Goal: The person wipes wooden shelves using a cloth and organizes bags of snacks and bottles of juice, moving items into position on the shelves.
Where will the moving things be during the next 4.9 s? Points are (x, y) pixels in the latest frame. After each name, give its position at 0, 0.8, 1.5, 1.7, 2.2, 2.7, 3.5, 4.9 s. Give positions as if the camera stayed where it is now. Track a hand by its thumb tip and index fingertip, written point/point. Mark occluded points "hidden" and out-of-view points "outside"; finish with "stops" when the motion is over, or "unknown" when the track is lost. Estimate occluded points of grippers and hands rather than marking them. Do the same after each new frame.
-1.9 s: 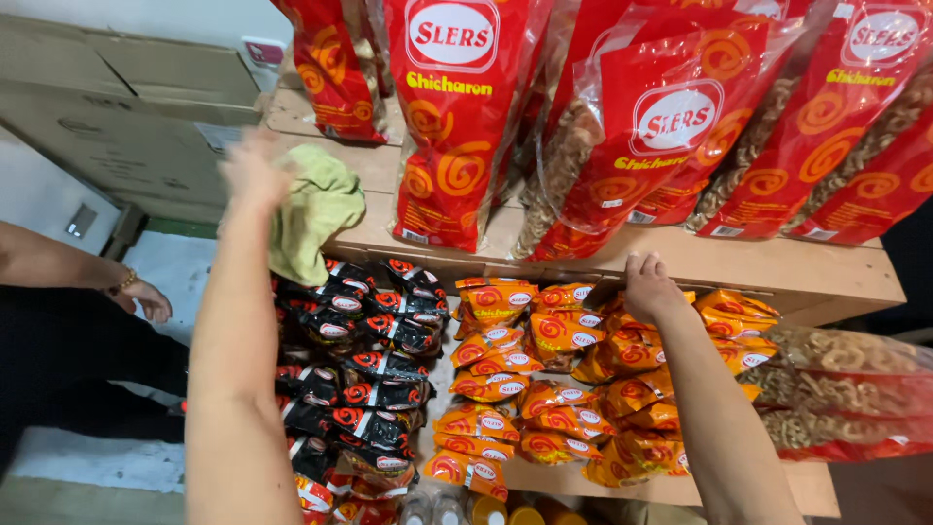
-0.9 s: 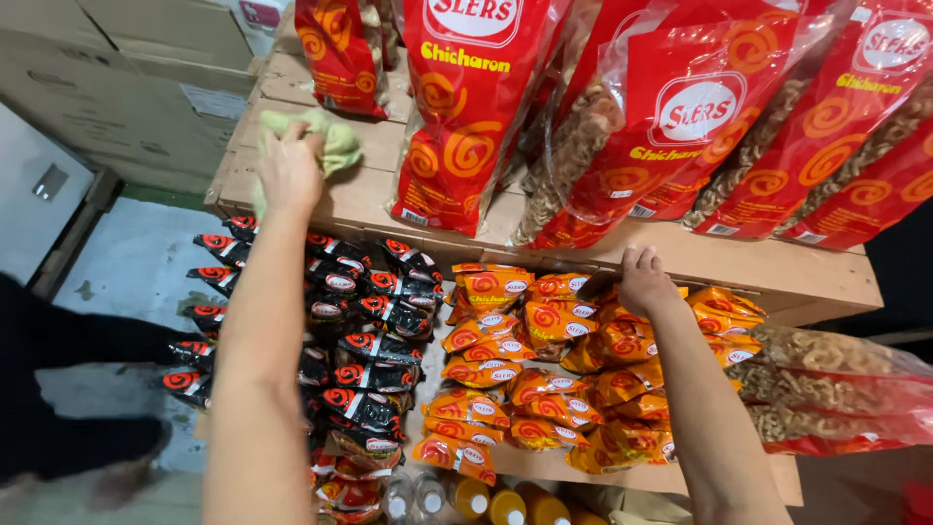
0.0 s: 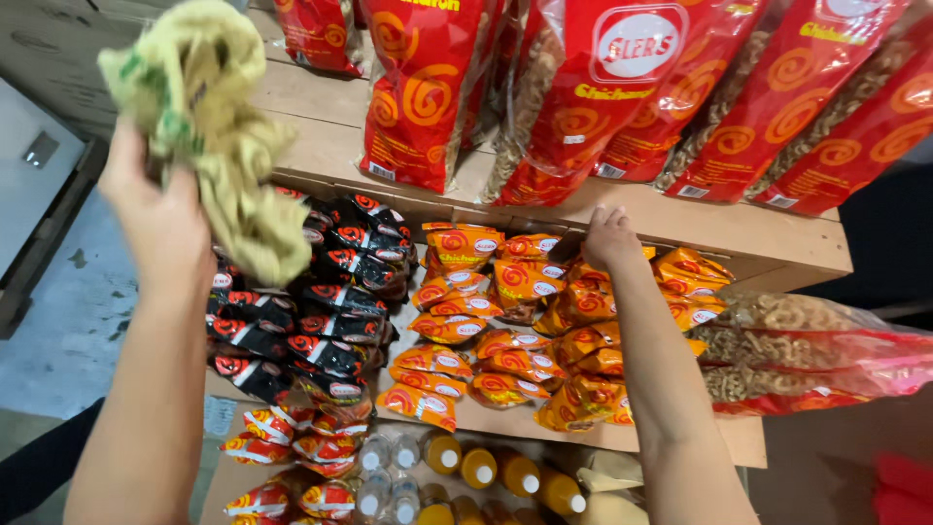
light green cloth: (207, 128) (594, 317) (674, 221) (744, 196) (539, 500) outside outside outside
yellow-orange snack pouch: (661, 375) (661, 375) (661, 375) (661, 375) (661, 375) (661, 375) (639, 404) (654, 352)
left hand: (188, 166)/(172, 99) (581, 463)/(563, 400) outside outside outside/(479, 477) outside outside outside
right hand: (592, 241)/(603, 209) (624, 337)/(621, 292) (660, 249)/(663, 242) (745, 223)/(772, 190) (592, 500)/(547, 484) outside/(555, 524) (619, 415)/(683, 400) (610, 505)/(583, 490)

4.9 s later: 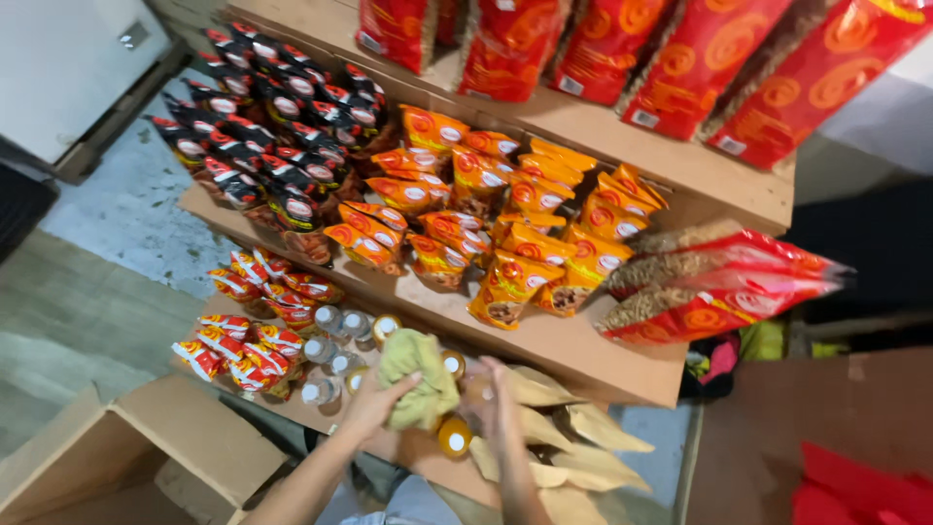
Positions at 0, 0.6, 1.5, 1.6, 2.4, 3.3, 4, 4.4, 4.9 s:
light green cloth: (417, 376) (414, 377) (304, 357) (292, 345) (254, 172) outside outside outside outside
left hand: (424, 386)/(419, 365) (422, 388)/(417, 346) (283, 357)/(302, 324) (273, 346)/(299, 330) (248, 193)/(227, 150) (301, 12)/outside outside outside outside
right hand: (499, 377)/(484, 367) (431, 365)/(422, 364) (317, 362)/(330, 353) (281, 359)/(319, 341) (239, 197)/(295, 159) (283, 27)/(306, 15) outside (322, 11)/outside (328, 21)/outside

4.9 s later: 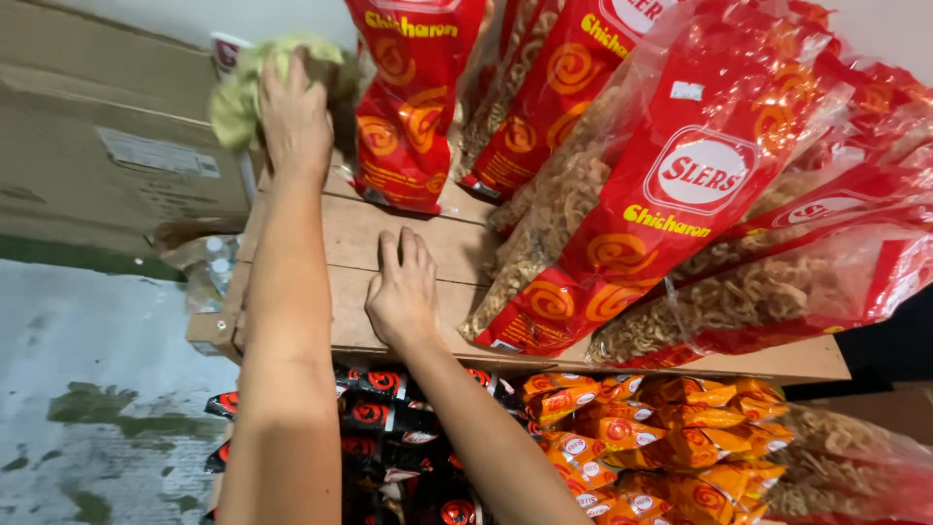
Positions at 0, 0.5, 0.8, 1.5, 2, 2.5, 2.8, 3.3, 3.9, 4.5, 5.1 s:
light green cloth: (277, 85) (300, 135) (284, 236) (240, 282) (295, 220) (324, 232) (308, 229) (329, 246) (332, 244) (328, 244) (324, 245)
large red Slers chicharon bag: (656, 226) (656, 226) (656, 226) (656, 226) (656, 226) (656, 226) (656, 226) (656, 226) (656, 226) (621, 220) (527, 205)
left hand: (321, 106)/(327, 85) (289, 161)/(291, 135) (293, 307)/(303, 269) (248, 333)/(245, 276) (333, 266)/(342, 229) (357, 260)/(350, 231) (333, 264)/(319, 228) (361, 299)/(377, 259) (353, 284)/(377, 248) (367, 292)/(375, 250) (362, 292)/(371, 251)
right hand: (383, 286)/(387, 243) (386, 283)/(389, 242) (385, 285)/(385, 246) (388, 287)/(388, 250) (382, 283)/(385, 244) (383, 287)/(395, 238) (384, 288)/(394, 236) (382, 294)/(393, 235) (388, 332)/(381, 270) (544, 321)/(649, 292) (484, 316)/(572, 276)

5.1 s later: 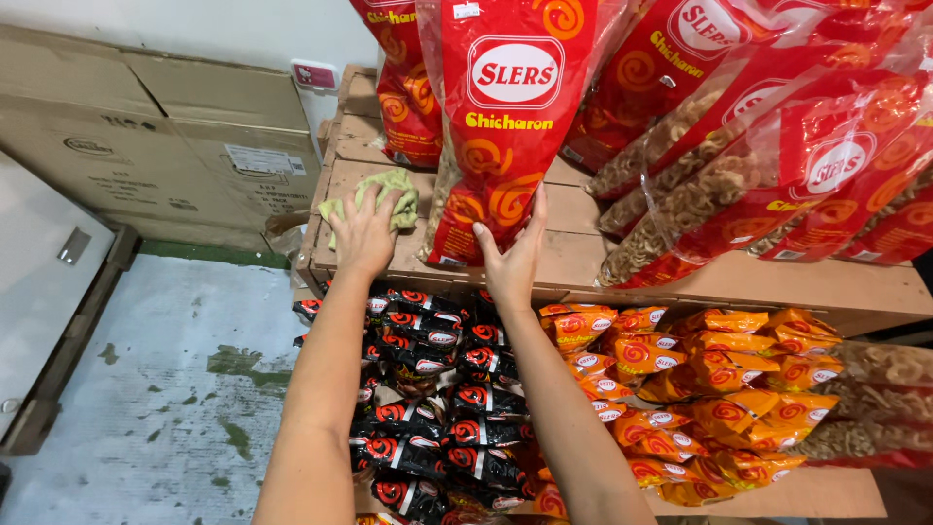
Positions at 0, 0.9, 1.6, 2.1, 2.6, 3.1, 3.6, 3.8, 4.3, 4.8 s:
left hand: (398, 229)/(403, 196) (398, 227)/(405, 196) (495, 235)/(435, 146) (510, 221)/(447, 147) (522, 214)/(455, 148) (424, 34)/(320, 19) (448, 48)/(388, 9) (403, 40)/(331, 28) (557, 226)/(566, 181) (655, 108)/(661, 84)
right hand: (481, 228)/(547, 188) (535, 231)/(539, 198) (519, 250)/(538, 210) (533, 242)/(549, 202) (534, 241)/(544, 203) (536, 237)/(547, 203) (535, 244)/(542, 205) (537, 247)/(545, 205) (534, 250)/(544, 206) (549, 240)/(564, 197)

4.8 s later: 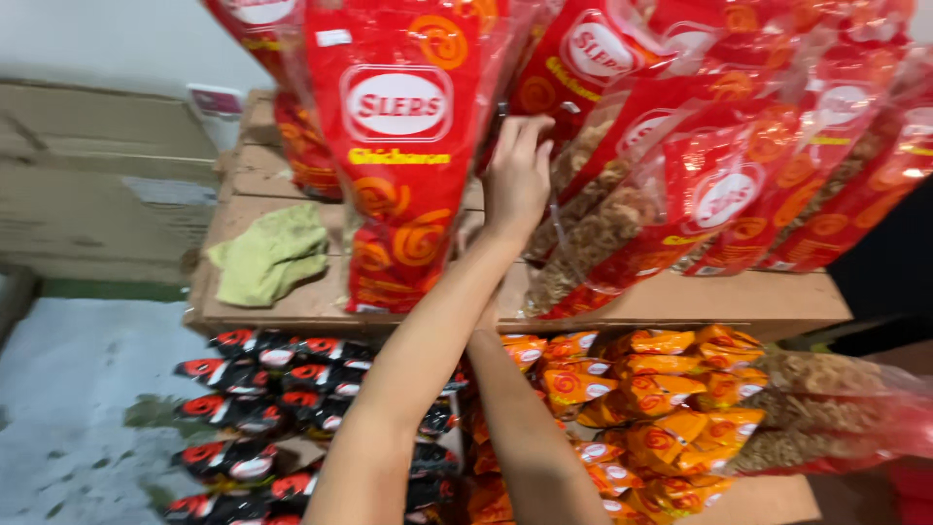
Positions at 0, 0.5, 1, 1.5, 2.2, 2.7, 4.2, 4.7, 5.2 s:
light green cloth: (271, 254) (271, 254) (271, 254) (298, 252) (301, 260) outside outside outside outside
left hand: (556, 140)/(558, 115) (576, 115)/(571, 99) (322, 273)/(320, 264) (340, 297)/(326, 242) (252, 358)/(251, 335) outside outside (538, 457)/(537, 434) (544, 464)/(542, 449)
right hand: (472, 273)/(485, 228) (502, 279)/(523, 239) (458, 280)/(465, 237) (471, 320)/(455, 279) outside outside outside outside outside

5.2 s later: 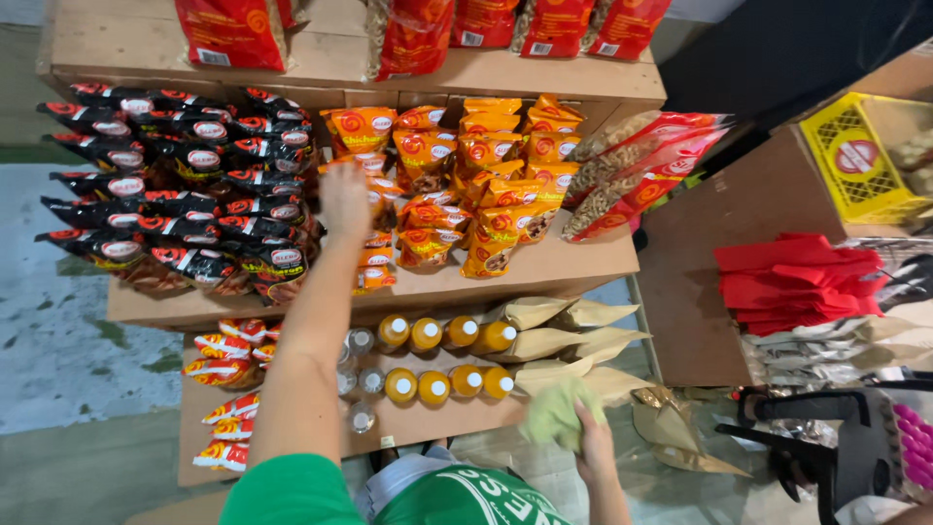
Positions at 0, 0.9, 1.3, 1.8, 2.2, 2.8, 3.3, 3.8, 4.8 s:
light green cloth: (560, 414) (441, 271) (444, 271) (445, 281) (498, 284) (498, 281) (460, 302) (452, 333) (455, 394)
bunch of small orange snack bags: (430, 232) (430, 232) (429, 223) (425, 231) (422, 241) (422, 241) (436, 243) (431, 251) (431, 251)
left hand: (364, 182)/(363, 173) (392, 287)/(385, 240) (430, 242)/(435, 220) (431, 242)/(434, 235) (490, 206)/(493, 184) (506, 208)/(502, 200) (415, 280)/(417, 251) (393, 292)/(370, 252) (389, 317)/(389, 234)
right hand: (575, 410)/(574, 401) (428, 276)/(441, 231) (434, 272)/(442, 227) (434, 281)/(439, 237) (501, 267)/(534, 239) (498, 270)/(524, 232) (456, 295)/(460, 259) (447, 328)/(444, 298) (455, 376)/(457, 356)

